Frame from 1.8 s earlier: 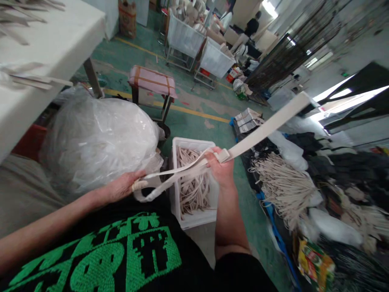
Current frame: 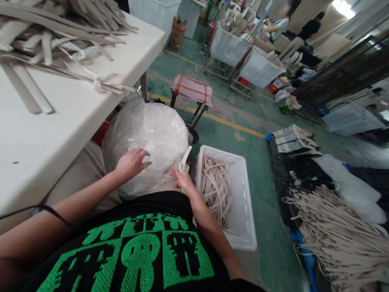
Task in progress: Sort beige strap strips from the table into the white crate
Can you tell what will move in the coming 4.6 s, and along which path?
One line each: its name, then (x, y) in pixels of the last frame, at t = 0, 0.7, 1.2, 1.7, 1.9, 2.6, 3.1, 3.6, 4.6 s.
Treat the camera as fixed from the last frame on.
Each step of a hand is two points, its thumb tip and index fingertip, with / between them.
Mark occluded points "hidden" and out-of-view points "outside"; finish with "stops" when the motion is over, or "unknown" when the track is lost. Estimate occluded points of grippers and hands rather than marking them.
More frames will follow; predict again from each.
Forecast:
beige strap strip: (181, 167) (178, 157) (162, 148) (164, 152) (166, 155) (172, 165) (176, 171) (161, 166) (168, 171)
beige strap strip: (187, 154) (179, 142) (170, 128) (172, 128) (175, 129) (188, 149) (185, 153) (168, 151) (178, 163)
clear plastic sleeve: hidden (140, 138) (143, 154) (156, 157) (152, 174) (156, 101) (153, 149) (157, 159) (160, 156)
left hand: (149, 162)/(148, 157) (145, 146)/(148, 147) (140, 168)/(145, 159) (141, 150)/(150, 174) (147, 157)/(152, 175) (144, 52)/(152, 63) (158, 143)/(153, 147) (158, 156)/(160, 163) (167, 161)/(166, 167)
right hand: (174, 169)/(172, 172) (167, 156)/(158, 167) (145, 156)/(147, 160) (151, 156)/(151, 160) (152, 157)/(153, 161) (181, 156)/(169, 160) (166, 172)/(164, 186) (152, 173)/(153, 182) (170, 177)/(167, 183)

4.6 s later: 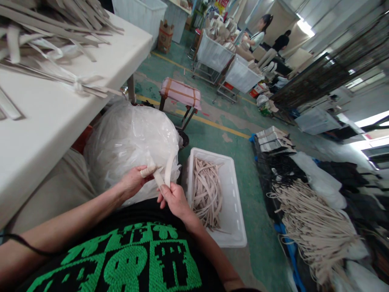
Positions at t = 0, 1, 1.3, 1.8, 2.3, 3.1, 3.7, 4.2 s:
beige strap strip: (159, 178) (181, 183) (182, 183) (176, 182) (180, 181) (172, 189) (172, 194) (175, 195)
beige strap strip: (169, 169) (194, 174) (192, 176) (186, 177) (189, 171) (178, 174) (185, 157) (187, 184)
clear plastic sleeve: (150, 162) (175, 159) (181, 161) (176, 157) (181, 166) (173, 174) (178, 179) (175, 193)
left hand: (158, 168)/(157, 174) (185, 174)/(184, 177) (188, 171)/(187, 174) (182, 168)/(180, 170) (186, 176)/(181, 186) (179, 173)/(176, 177) (180, 185)/(178, 191) (170, 161)/(172, 168)
right hand: (161, 184)/(158, 190) (181, 189)/(179, 195) (181, 195)/(177, 200) (175, 192)/(171, 199) (178, 186)/(173, 194) (173, 188)/(174, 199) (180, 174)/(175, 171) (179, 209)/(174, 219)

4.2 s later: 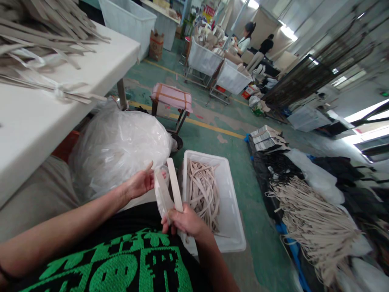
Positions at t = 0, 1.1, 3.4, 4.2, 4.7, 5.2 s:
beige strap strip: (163, 199) (151, 190) hidden hidden hidden hidden
beige strap strip: (175, 187) (166, 161) (236, 163) (176, 168) (160, 145) (135, 145)
clear plastic sleeve: (162, 196) (150, 194) hidden hidden hidden hidden
clear plastic sleeve: hidden hidden hidden hidden (124, 142) (129, 119)
left hand: (157, 164)/(160, 171) (164, 200)/(162, 199) unknown
right hand: (166, 212)/(161, 224) (155, 181)/(160, 194) (221, 175)/(215, 176) (163, 179)/(156, 185) (141, 169)/(134, 171) (104, 168)/(115, 170)

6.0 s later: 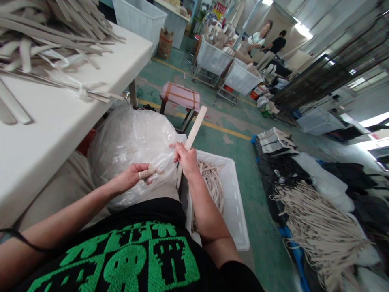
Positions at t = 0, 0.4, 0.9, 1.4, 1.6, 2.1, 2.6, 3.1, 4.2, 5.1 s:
beige strap strip: (194, 131) (189, 129) (178, 135) (197, 159) (169, 174) (164, 173) (169, 178) (170, 174) (175, 178) (167, 184)
clear plastic sleeve: (163, 161) (163, 158) (163, 167) (153, 159) (153, 154) (157, 160) (168, 163) (177, 166) (179, 166) (174, 163)
left hand: (158, 174)/(158, 178) (154, 174)/(154, 162) (161, 176)/(153, 181) (151, 155)/(154, 157) (149, 152)/(154, 153) (160, 159)/(161, 162) (172, 168)/(172, 172) (175, 168)/(173, 174) (180, 180)/(173, 183) (177, 177)/(172, 177)
right hand: (176, 140)/(170, 147) (176, 139)/(173, 148) (165, 149)/(164, 154) (193, 170)/(181, 173) (175, 183)/(168, 189) (166, 179)/(161, 185) (169, 183)/(161, 192) (168, 182)/(159, 190) (170, 183)/(162, 194) (157, 191)/(151, 201)

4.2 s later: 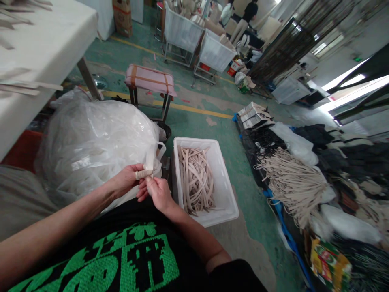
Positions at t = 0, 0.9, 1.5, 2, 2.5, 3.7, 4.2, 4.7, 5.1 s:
beige strap strip: (149, 173) (141, 181) (146, 175) (142, 177) (134, 192) (127, 205) (117, 210) (128, 210) (119, 185)
clear plastic sleeve: (150, 159) (144, 157) (152, 165) (148, 166) (149, 167) (145, 174) (143, 179) (132, 211) (120, 189)
left hand: (153, 174)/(147, 178) (150, 171)/(145, 173) (149, 174)/(144, 178) (147, 173)/(141, 175) (142, 175)/(138, 176) (141, 186)/(136, 191) (138, 197)/(149, 192) (120, 150)/(135, 156) (125, 135)/(132, 141)
right hand: (144, 179)/(138, 192) (131, 191)/(126, 203) (135, 182)/(130, 198) (134, 186)/(129, 200) (146, 178)/(138, 188) (153, 174)/(148, 163) (152, 179)/(144, 173) (143, 181)/(138, 180) unknown

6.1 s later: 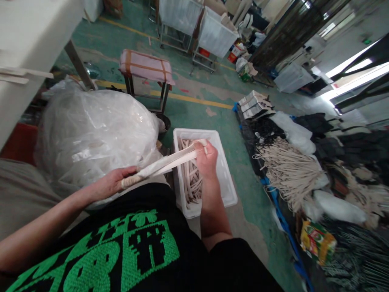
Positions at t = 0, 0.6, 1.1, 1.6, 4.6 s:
beige strap strip: (169, 163) (207, 161) hidden hidden hidden
clear plastic sleeve: (169, 163) (207, 161) hidden hidden hidden
left hand: (141, 180)/(143, 179) (99, 160)/(97, 160) (99, 155)/(99, 158) (92, 139)/(96, 140) unknown
right hand: (198, 141)/(192, 146) (211, 150)/(214, 149) (150, 163)/(148, 161) (100, 168)/(99, 172) (4, 125)/(15, 125)

